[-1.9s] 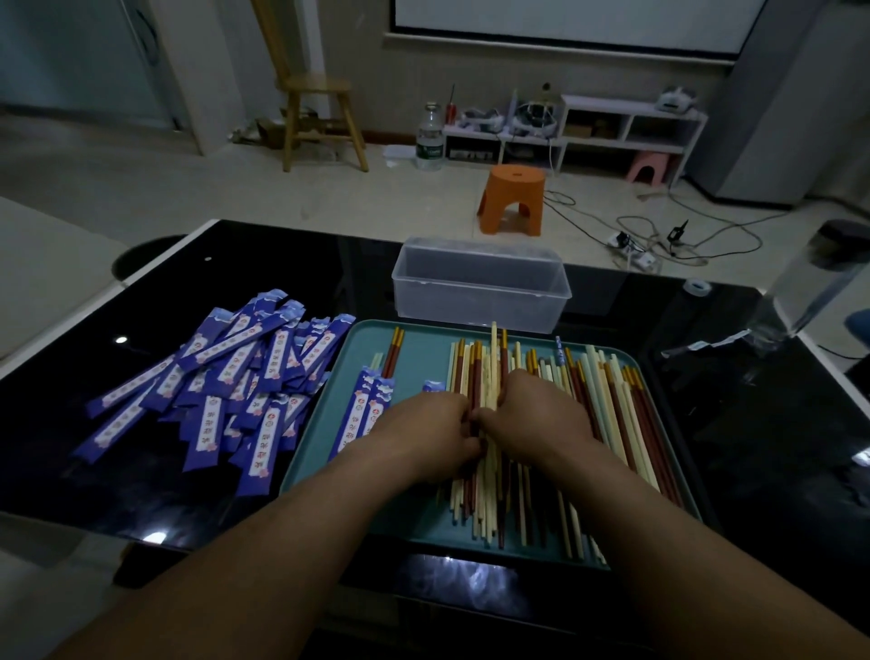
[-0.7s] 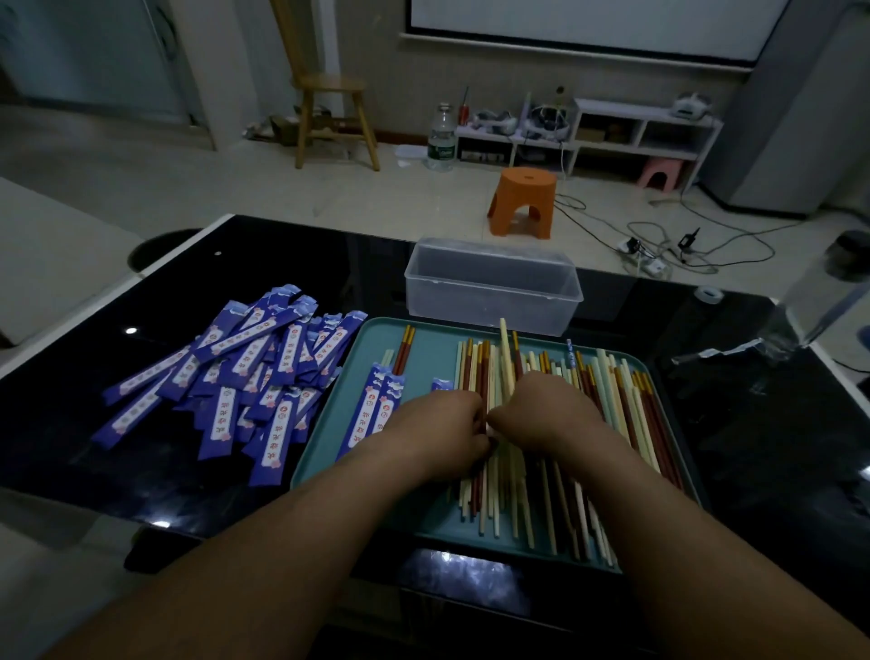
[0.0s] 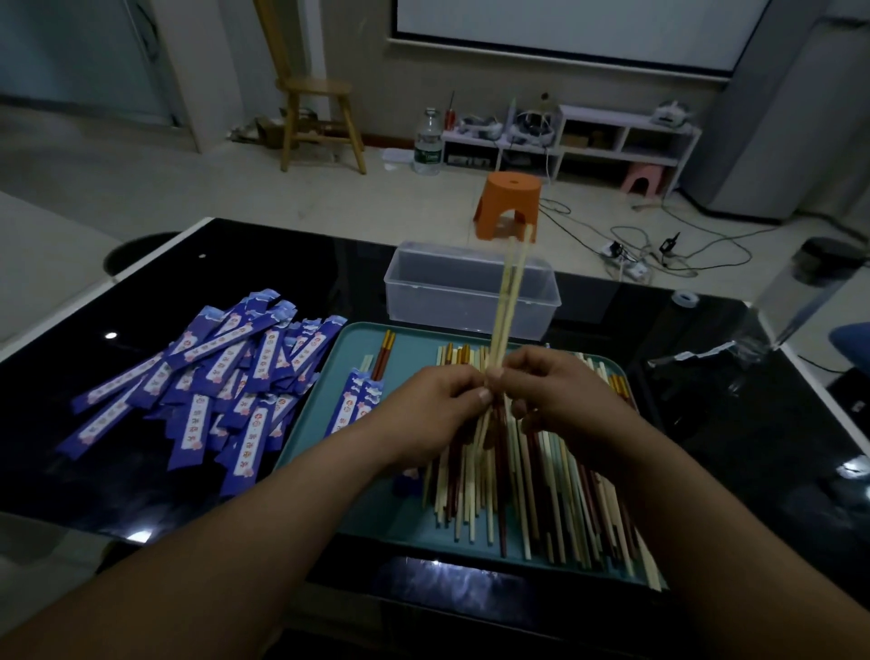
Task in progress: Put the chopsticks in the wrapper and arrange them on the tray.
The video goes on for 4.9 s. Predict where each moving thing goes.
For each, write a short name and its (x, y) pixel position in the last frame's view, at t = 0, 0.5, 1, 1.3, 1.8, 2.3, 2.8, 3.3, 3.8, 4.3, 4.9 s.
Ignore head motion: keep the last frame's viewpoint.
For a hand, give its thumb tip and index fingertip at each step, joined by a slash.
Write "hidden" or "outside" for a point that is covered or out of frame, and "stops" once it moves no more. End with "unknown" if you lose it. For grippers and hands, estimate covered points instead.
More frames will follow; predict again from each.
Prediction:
pair of pale bamboo chopsticks: (499, 347) (525, 334) (542, 330) (557, 331) (552, 334) (606, 311) (599, 308) (538, 341) (485, 385) (471, 377) (384, 388)
blue paper chopstick wrapper: (408, 479) (408, 479) (408, 479) (408, 479) (422, 390) (439, 416) (435, 421) (437, 425) (433, 435) (433, 429) (369, 459)
left hand: (489, 391)/(499, 405) (478, 373)/(498, 400) (451, 356)/(455, 389) (428, 428)/(396, 426) (421, 394)/(410, 396) (452, 375)/(474, 408) (452, 383)/(467, 418) (464, 378)/(478, 424) (471, 396)/(477, 429) (471, 381)/(479, 415) (368, 360)/(343, 369)
right hand: (491, 366)/(489, 377) (506, 331)/(497, 353) (531, 318)/(514, 344) (547, 320)/(534, 342) (542, 320)/(529, 343) (608, 291)/(583, 309) (603, 289)/(575, 304) (541, 318)/(524, 337) (566, 317)/(540, 318) (506, 343)/(484, 366) (415, 386)/(421, 405)

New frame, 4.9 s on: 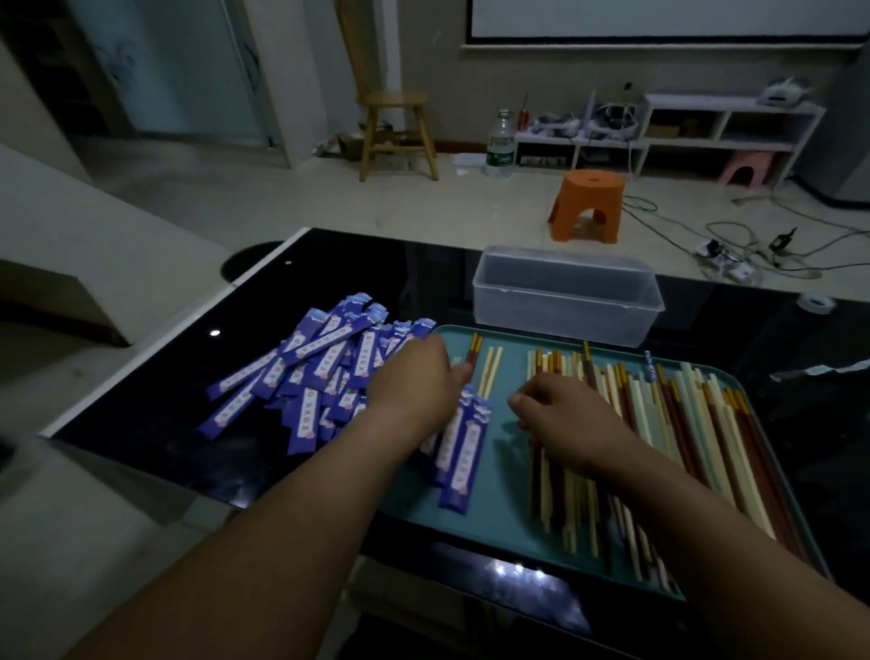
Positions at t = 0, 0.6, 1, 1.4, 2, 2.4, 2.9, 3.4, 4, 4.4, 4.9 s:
blue paper chopstick wrapper: hidden hidden hidden (399, 339) (486, 389) (483, 384) (478, 365) (469, 353) (492, 374) (519, 385) (516, 380)
pair of gold-topped red chopsticks: hidden hidden hidden hidden (554, 437) (554, 437) (546, 430) (543, 422) (570, 393) (606, 364) (713, 325)
left hand: (463, 362)/(439, 370) (384, 352)/(363, 350) (408, 350)/(375, 355) (408, 344)/(392, 343) (493, 396)/(478, 390) (501, 390)/(489, 381) (496, 372)/(480, 362) (489, 357)/(472, 347) (513, 381)/(500, 374) (553, 387)/(548, 407) (559, 372)/(539, 371)
right hand: (511, 389)/(516, 409) (503, 400)/(507, 411) (517, 400)/(518, 411) (530, 400)/(530, 411) (572, 403)/(571, 415) (552, 416)/(572, 419) (532, 414)/(551, 422) (519, 427)/(546, 432) (555, 381)/(556, 397) (597, 353)/(589, 358) (674, 318)/(662, 327)

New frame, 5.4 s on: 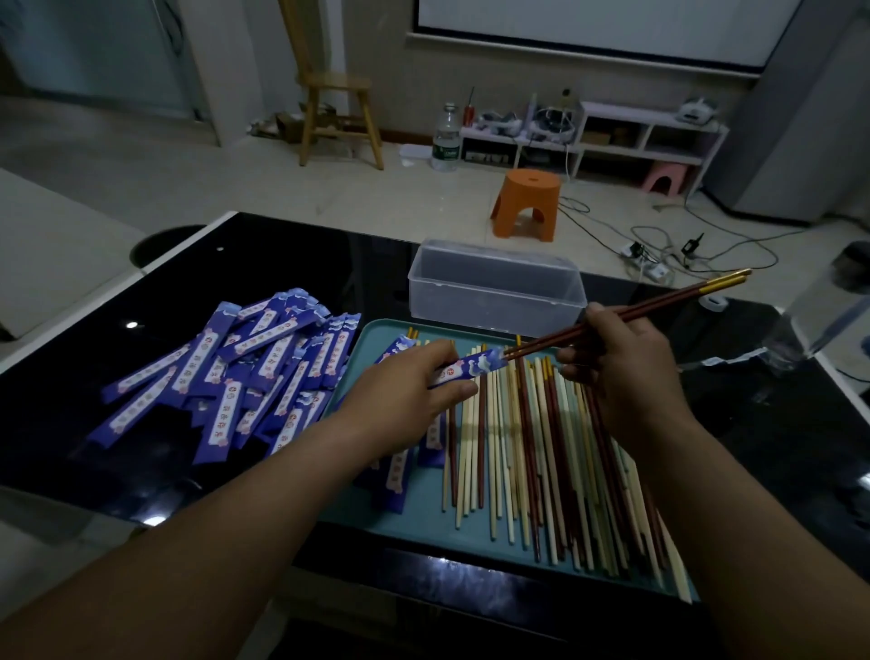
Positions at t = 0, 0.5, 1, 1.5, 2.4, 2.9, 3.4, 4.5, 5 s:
blue paper chopstick wrapper: (438, 378) (445, 386) (440, 394) (383, 391) hidden hidden hidden hidden hidden
blue paper chopstick wrapper: (391, 352) (391, 352) (391, 352) (378, 362) (362, 373) (441, 369) (438, 364) (437, 360) (470, 399)
pair of gold-topped red chopsticks: (618, 317) (518, 357) (490, 376) (399, 356) (409, 356) stops
pair of pale bamboo chopsticks: hidden hidden hidden hidden hidden (497, 438) (497, 438) (487, 432) (518, 377)
left hand: (475, 381)/(455, 378) (482, 391)/(463, 384) (480, 399)/(457, 392) (385, 369)/(381, 387) (358, 374)/(355, 370) (449, 379)/(448, 387) (450, 348)/(451, 379) (454, 343)/(457, 370) (500, 402)/(501, 422)
right hand: (593, 305)/(582, 312) (549, 311)/(523, 339) (555, 333)/(541, 338) (538, 335)/(527, 346) (512, 357)/(505, 365) (523, 396)/(519, 404) (496, 414)/(513, 429) (471, 419)/(485, 428) (511, 358)/(509, 382)

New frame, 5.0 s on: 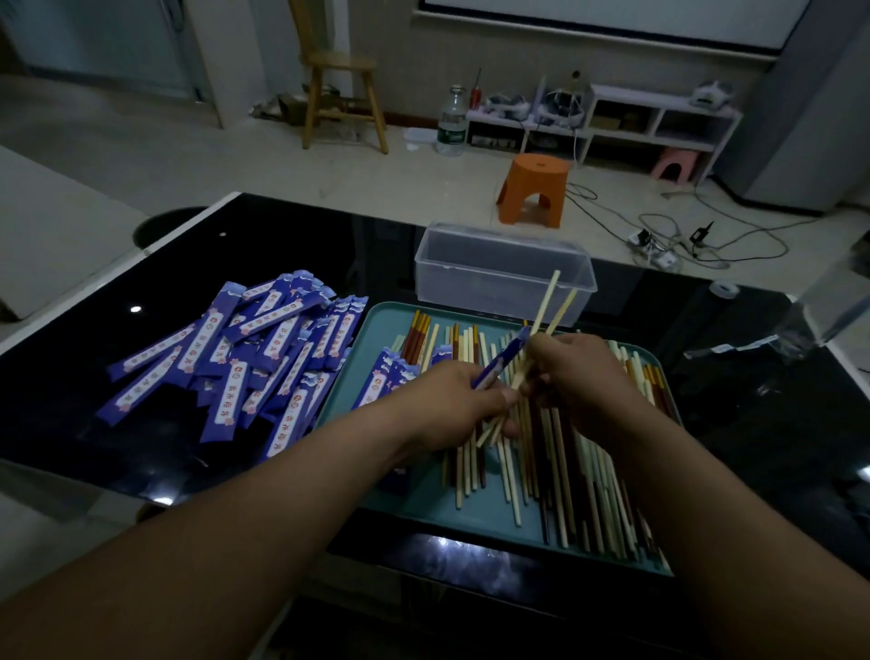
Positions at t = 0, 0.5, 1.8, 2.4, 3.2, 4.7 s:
blue paper chopstick wrapper: (487, 374) (478, 368) (452, 373) (452, 369) (444, 388) hidden
pair of pale bamboo chopsticks: (527, 361) (524, 358) (619, 295) (616, 296) (489, 363) (384, 341)
left hand: (510, 385)/(510, 405) (506, 368)/(499, 395) (489, 373)/(476, 368) (497, 370)/(489, 365) (489, 369)/(483, 386) (455, 373)/(461, 368)
right hand: (521, 341)/(518, 365) (516, 344)/(507, 365) (604, 289)/(577, 301) (601, 290)/(575, 302) (574, 305)/(550, 301) (477, 378)/(474, 368)

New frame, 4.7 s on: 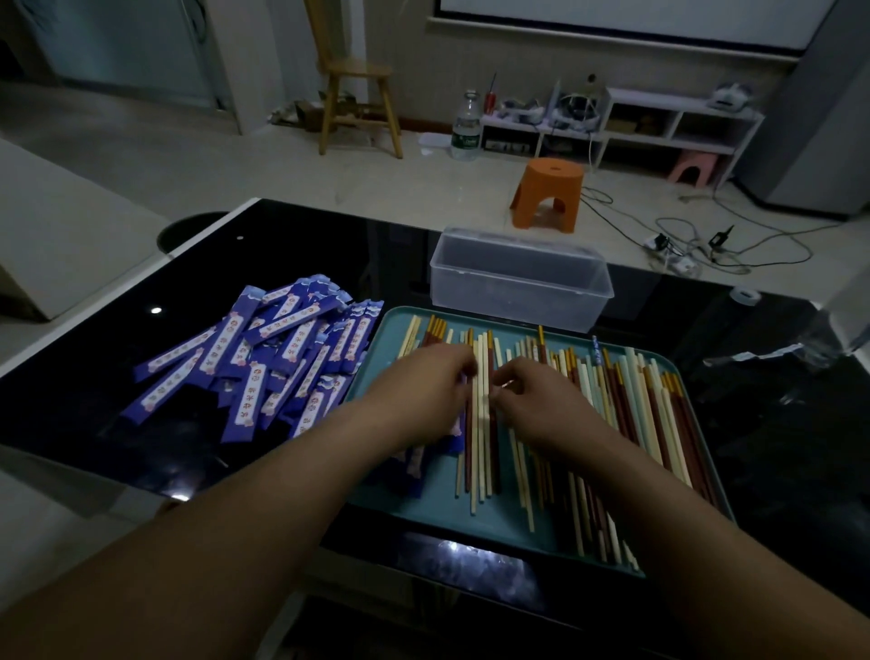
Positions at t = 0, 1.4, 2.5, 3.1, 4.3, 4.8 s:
blue paper chopstick wrapper: (453, 431) (446, 363) (405, 316) (441, 325) (494, 399) (477, 386)
left hand: (470, 378)/(476, 373) (460, 400)/(441, 367) (422, 331)/(421, 343) (455, 332)/(459, 346) (499, 418)/(480, 407) (490, 401)/(468, 405)
right hand: (491, 384)/(489, 373) (465, 400)/(487, 384) (466, 402)/(479, 388) (461, 407)/(477, 416) (514, 408)/(527, 404) (498, 409)/(510, 415)

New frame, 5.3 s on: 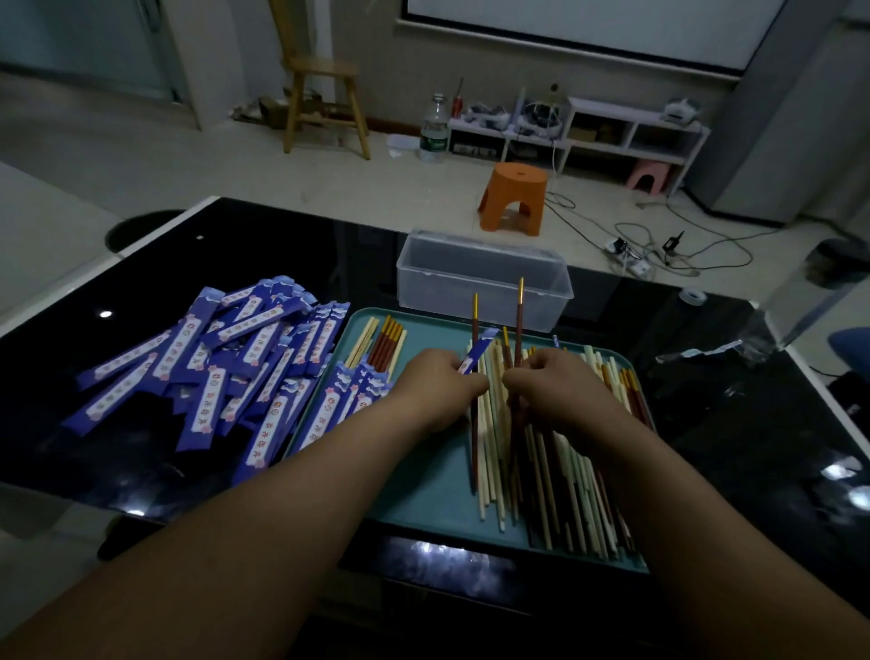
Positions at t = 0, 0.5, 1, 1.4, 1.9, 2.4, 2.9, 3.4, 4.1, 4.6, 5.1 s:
blue paper chopstick wrapper: (465, 367) (469, 370) (428, 343) (435, 355) (461, 369) (449, 395) (451, 411) (450, 411) (387, 369) (393, 428) (393, 428)
pair of gold-topped red chopsticks: (496, 385) (508, 373) (518, 332) (551, 311) (630, 290) (604, 294) (520, 353) (492, 376) (418, 342) (411, 368) (411, 368)
left hand: (482, 377)/(475, 389) (487, 378)/(483, 389) (451, 325)/(448, 348) (464, 349)/(455, 358) (475, 343)/(492, 375) (476, 345)/(476, 404) (486, 379)/(484, 411) (486, 382)/(484, 413) (420, 339)/(408, 365) (368, 338)/(360, 333) (303, 359)/(305, 335)
right hand: (509, 382)/(513, 392) (500, 361)/(491, 363) (490, 333)/(490, 339) (505, 318)/(498, 336) (591, 273)/(571, 287) (559, 288)/(546, 307) (589, 287)/(561, 304) (577, 298)/(558, 299) (503, 319)/(523, 303) (451, 370)/(448, 375) (437, 387)/(433, 391)

